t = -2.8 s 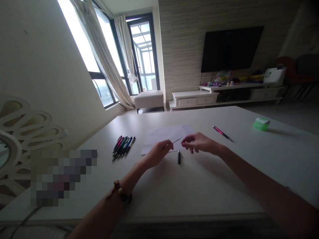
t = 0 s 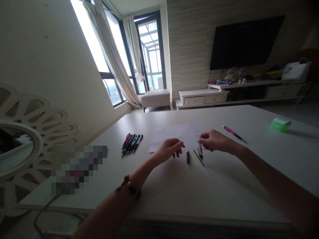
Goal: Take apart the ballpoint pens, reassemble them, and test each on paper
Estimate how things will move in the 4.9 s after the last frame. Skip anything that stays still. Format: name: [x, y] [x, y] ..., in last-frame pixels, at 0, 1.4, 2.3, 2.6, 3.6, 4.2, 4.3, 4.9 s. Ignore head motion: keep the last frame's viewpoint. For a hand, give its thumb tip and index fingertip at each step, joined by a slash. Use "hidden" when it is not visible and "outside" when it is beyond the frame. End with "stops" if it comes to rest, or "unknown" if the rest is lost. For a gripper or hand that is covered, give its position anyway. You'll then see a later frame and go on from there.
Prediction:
white pen barrel with black clicker: [200, 150] [181, 140] [182, 141] [175, 139] [175, 141] hidden hidden hidden
thin ink refill: [200, 160] [200, 124] [188, 134] [173, 124] [185, 134] [185, 138] [185, 137] [183, 132]
left hand: [185, 144]/[185, 150] [184, 144]/[185, 144] [185, 144]/[186, 148] [179, 136]/[181, 137] [180, 138]/[182, 144] [183, 141]/[184, 146] [184, 143]/[187, 147] [180, 138]/[181, 143]
right hand: [197, 143]/[200, 147] [200, 123]/[200, 126] [188, 141]/[187, 141] [192, 160]/[189, 154] [198, 126]/[197, 124] [188, 139]/[187, 137] [187, 141]/[186, 139] [183, 148]/[188, 148]

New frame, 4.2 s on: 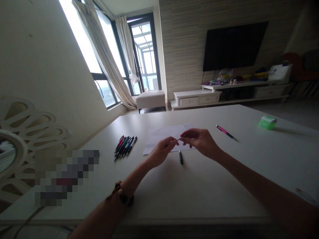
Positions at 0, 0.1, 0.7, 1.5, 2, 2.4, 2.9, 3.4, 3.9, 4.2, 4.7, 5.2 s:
black pen grip with silver tip: [181, 158] [181, 158] [181, 158] [186, 129] [180, 136] [178, 140] stops
right hand: [181, 140]/[181, 137] [180, 142]/[179, 140] [177, 149]/[182, 149] [190, 126]/[189, 129] [183, 136]/[182, 136] [181, 142]/[180, 144] [181, 138]/[185, 155] [181, 139]/[182, 146] [181, 139]/[185, 150] stops

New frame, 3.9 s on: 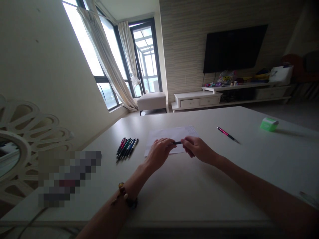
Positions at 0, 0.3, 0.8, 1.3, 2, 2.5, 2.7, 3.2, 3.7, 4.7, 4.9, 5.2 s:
white pen barrel with black clicker: hidden hidden hidden hidden [171, 139] [191, 126] [212, 119] [217, 118] [211, 129] [208, 128] [213, 125] [204, 119]
black pen grip with silver tip: [178, 143] [179, 143] [180, 143] [178, 143] [183, 138] [197, 134] [208, 135] [211, 135] [202, 134] [201, 137] [205, 134] [203, 135]
white sheet of paper: [172, 137] [172, 137] [172, 137] [172, 137] [172, 137] [172, 137] [177, 140] [182, 146] [185, 152] [185, 152] [185, 152] [178, 142]
left hand: [176, 146]/[176, 144] [176, 146]/[177, 144] [177, 147]/[177, 145] [177, 147]/[177, 146] [170, 140]/[171, 137] [177, 146]/[177, 136] [176, 155]/[180, 152] [177, 161]/[179, 149] [179, 169]/[182, 152] [179, 169]/[182, 153] [178, 167]/[180, 152] [173, 154]/[174, 146]
right hand: [182, 141]/[186, 151] [183, 140]/[187, 152] [183, 141]/[189, 153] [182, 143]/[188, 151] [186, 134]/[190, 146] [190, 132]/[188, 134] [217, 109]/[215, 126] [218, 109]/[217, 124] [196, 132]/[197, 136] [199, 136]/[198, 139] [201, 132]/[198, 132] [194, 126]/[204, 110]

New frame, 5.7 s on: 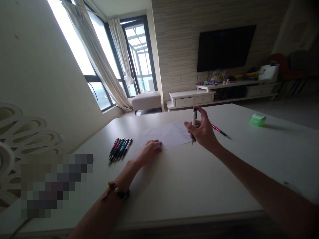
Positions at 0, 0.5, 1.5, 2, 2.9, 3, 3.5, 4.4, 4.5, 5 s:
white pen barrel with black clicker: [194, 116] [193, 120] [208, 128] [210, 130] stops
black pen grip with silver tip: [193, 136] [194, 137] [211, 136] [217, 136] stops
white pen barrel with black clicker: hidden hidden [131, 142] [157, 134] [160, 144] [161, 144] [162, 144] [169, 148] [170, 148] [172, 146]
black pen grip with silver tip: hidden hidden hidden [168, 137] [169, 144] [169, 145] [170, 144] [178, 140] stops
left hand: [162, 150]/[164, 145] [159, 142]/[159, 139] [133, 144]/[129, 145] [157, 133]/[156, 133] [159, 144]/[160, 144] [159, 144]/[160, 144] [160, 145]/[161, 145] [172, 150]/[173, 147] [173, 151]/[173, 147] [174, 148]/[174, 151]
right hand: [186, 124]/[195, 108] [187, 127]/[191, 113] [210, 122]/[211, 119] [174, 132]/[170, 145] [172, 146]/[174, 151] [172, 145]/[174, 151] [173, 145]/[175, 150] [176, 134]/[181, 148] [175, 134]/[182, 147] [174, 136]/[181, 148]

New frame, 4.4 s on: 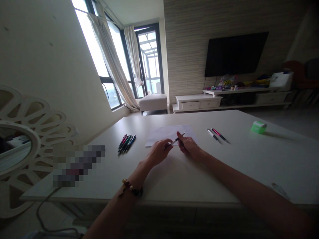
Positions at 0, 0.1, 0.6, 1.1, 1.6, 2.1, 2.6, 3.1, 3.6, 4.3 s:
white pen barrel with black clicker: [170, 145] [171, 145] [173, 143] [177, 138] hidden hidden hidden hidden hidden hidden
left hand: [172, 147]/[173, 145] [174, 147]/[174, 144] [174, 145]/[174, 147] [177, 139]/[176, 145] [176, 141]/[175, 145] [172, 140]/[172, 144] stops
right hand: [177, 133]/[181, 145] [177, 133]/[181, 144] [175, 134]/[181, 146] [179, 131]/[184, 142] [178, 133]/[184, 143] [176, 135]/[179, 142] [176, 136]/[176, 142] [176, 137]/[177, 142] [177, 137]/[179, 142] [177, 140]/[177, 138]

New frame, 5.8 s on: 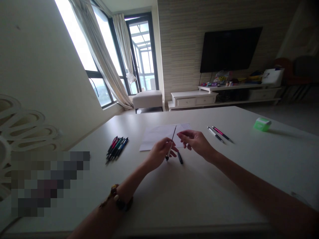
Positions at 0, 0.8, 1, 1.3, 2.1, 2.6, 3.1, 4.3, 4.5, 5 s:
white pen barrel with black clicker: [169, 150] [166, 156] [166, 157] [169, 163] [171, 158] [174, 156] [174, 156] [172, 143] [174, 143] [176, 145]
thin ink refill: [174, 133] [172, 134] [173, 133] [178, 139] [185, 158] [185, 158] [185, 158] [187, 138] [194, 123] [189, 126]
left hand: [174, 142]/[174, 147] [174, 141]/[174, 147] [175, 141]/[175, 147] [180, 148]/[181, 153] [175, 145]/[171, 147] [143, 127]/[144, 135] [127, 129]/[127, 129] [173, 149]/[172, 151] [176, 148]/[175, 150] [177, 150]/[176, 151]
right hand: [180, 135]/[177, 136] [182, 150]/[188, 153] [181, 141]/[182, 146] [177, 140]/[176, 143] [185, 139]/[186, 143] [210, 119]/[212, 125] [241, 111]/[243, 119] [188, 147]/[190, 149] [191, 126]/[190, 130] [186, 129]/[185, 132]

